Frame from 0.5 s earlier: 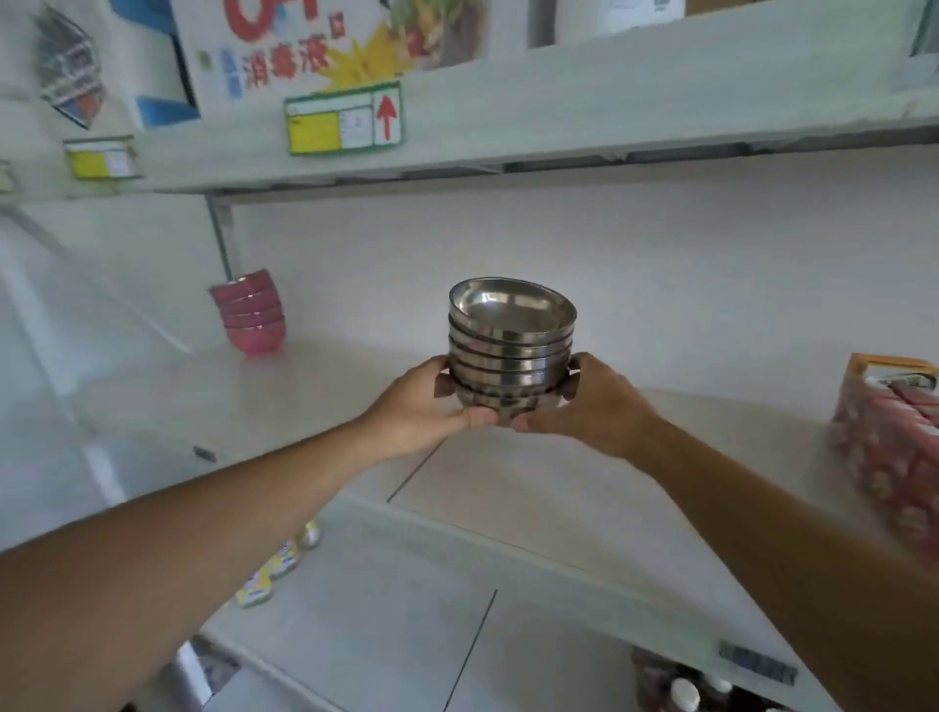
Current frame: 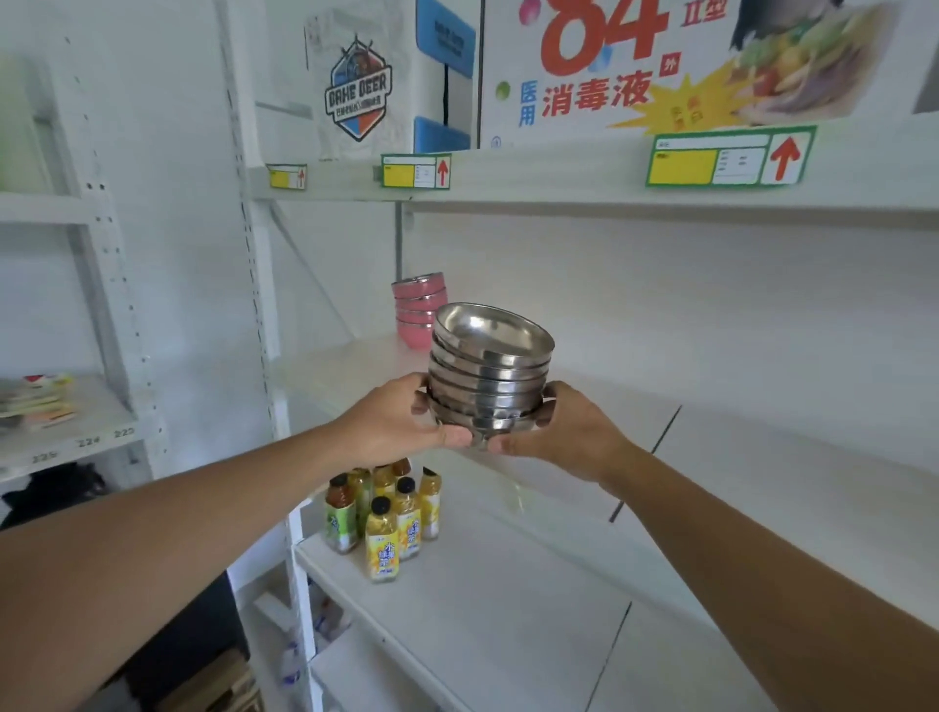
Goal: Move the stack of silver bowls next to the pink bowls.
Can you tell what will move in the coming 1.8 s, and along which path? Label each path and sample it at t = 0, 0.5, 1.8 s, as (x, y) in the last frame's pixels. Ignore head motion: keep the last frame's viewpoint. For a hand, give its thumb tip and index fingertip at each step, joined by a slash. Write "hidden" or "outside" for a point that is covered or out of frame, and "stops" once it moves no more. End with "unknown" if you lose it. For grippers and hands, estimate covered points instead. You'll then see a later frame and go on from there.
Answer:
stack of silver bowls: (489, 371) (487, 361) (483, 333)
left hand: (474, 434)/(458, 393) (481, 416)/(478, 390) (454, 363)/(455, 355)
right hand: (490, 445)/(525, 398) (492, 422)/(517, 386) (482, 366)/(511, 354)

